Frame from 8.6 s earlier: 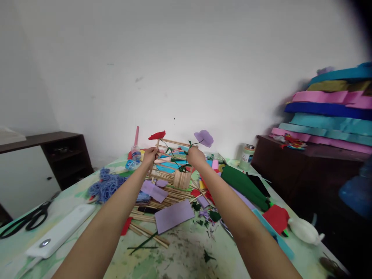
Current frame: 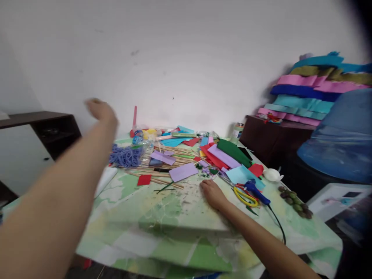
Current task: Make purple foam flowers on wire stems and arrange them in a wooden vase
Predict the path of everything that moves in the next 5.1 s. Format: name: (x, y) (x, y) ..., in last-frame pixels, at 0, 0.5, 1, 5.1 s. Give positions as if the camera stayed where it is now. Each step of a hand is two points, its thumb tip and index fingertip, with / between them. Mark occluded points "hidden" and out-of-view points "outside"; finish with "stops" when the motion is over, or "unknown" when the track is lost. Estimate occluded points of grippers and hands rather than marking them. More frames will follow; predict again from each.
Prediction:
rectangular lilac sheet: (183, 172) (190, 169) (190, 165) hidden
right hand: (206, 189)/(201, 187) (211, 192)/(205, 190) (218, 198)/(213, 199) unknown

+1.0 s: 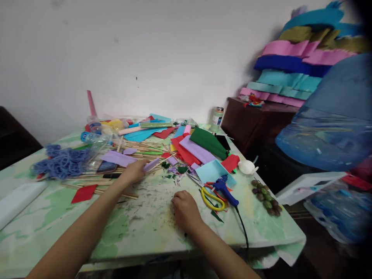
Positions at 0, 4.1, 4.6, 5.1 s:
rectangular lilac sheet: (151, 165) hidden (159, 158) (159, 158)

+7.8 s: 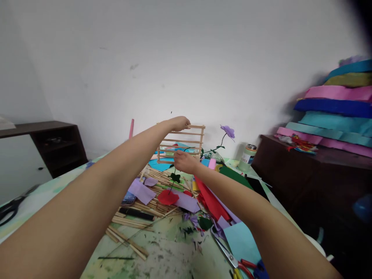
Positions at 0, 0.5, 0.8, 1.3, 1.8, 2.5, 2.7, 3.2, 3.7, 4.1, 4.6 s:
wooden stick trellis with small vase: (181, 144) (177, 153) (182, 158) (182, 161) (184, 165) (188, 167) (189, 170) (189, 172) (185, 176) (187, 176) (188, 178)
red flower on green wire stem: (169, 195) (215, 119) (235, 118) (259, 123) (249, 127) (228, 143) (223, 146) (219, 146) (216, 151) (218, 153) (219, 156)
purple flower on green wire stem: (227, 133) (224, 142) (230, 143) (233, 147) (233, 149) (241, 154) (242, 160) (242, 158) (243, 169) (244, 172) (240, 164)
left hand: (191, 129)/(189, 129) (188, 138)/(185, 139) (189, 141)/(189, 143) (191, 144)/(191, 145) (194, 148)/(192, 147) (197, 150)/(198, 149) (201, 153)/(201, 153) (197, 155)/(198, 155) (193, 159)/(195, 159) (193, 161)/(194, 162) (196, 162)/(195, 163)
right hand: (177, 163)/(178, 166) (203, 136)/(200, 140) (204, 137)/(202, 140) (209, 137)/(208, 141) (208, 146)/(208, 149) (203, 169)/(205, 169) (202, 174)/(203, 174) (205, 177)/(206, 176) (217, 210)/(215, 215) (226, 189)/(224, 195) (228, 184)/(223, 186)

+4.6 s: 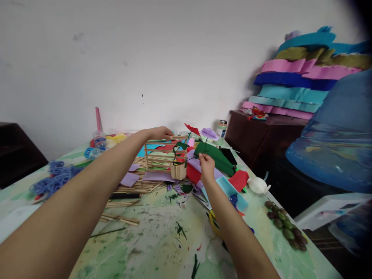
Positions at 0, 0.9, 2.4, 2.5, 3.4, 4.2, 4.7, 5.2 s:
wooden stick trellis with small vase: (166, 155) (165, 157) (165, 159) (165, 158) (165, 157) (168, 156) (168, 148) (168, 140)
red flower on green wire stem: (192, 131) hidden (199, 138) (199, 138) (199, 136) (200, 134) (212, 132) (228, 130)
purple flower on green wire stem: (209, 135) (188, 133) (185, 128) (186, 128) (186, 127) (188, 126) (200, 122) (216, 118)
left hand: (172, 140)/(172, 141) (171, 140)/(173, 142) (173, 140)/(173, 143) (174, 140)/(173, 143) (175, 140)/(174, 143) (150, 131)/(148, 124) (151, 147)/(146, 140) (148, 145)/(150, 144)
right hand: (201, 153)/(198, 156) (178, 149)/(177, 150) (184, 153)/(182, 152) (184, 153)/(183, 152) (176, 154)/(181, 157) (178, 152)/(183, 156) unknown

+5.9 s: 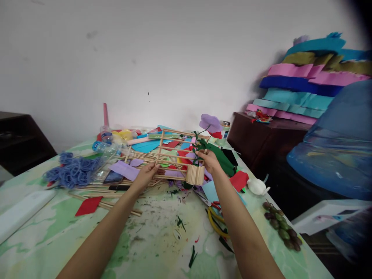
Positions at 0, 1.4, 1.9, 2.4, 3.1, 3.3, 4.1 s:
wooden stick trellis with small vase: (177, 156) (170, 147) (164, 134) stops
red flower on green wire stem: (216, 135) (209, 126) (192, 117) (185, 121) (189, 124) (190, 125) (183, 118)
purple flower on green wire stem: (210, 124) (202, 118) (181, 111) (175, 119) (181, 120) (182, 122) (186, 124)
left hand: (161, 164)/(162, 168) (157, 154)/(157, 156) unknown
right hand: (196, 151)/(200, 152) (186, 144)/(189, 146) (173, 133)/(175, 133) unknown

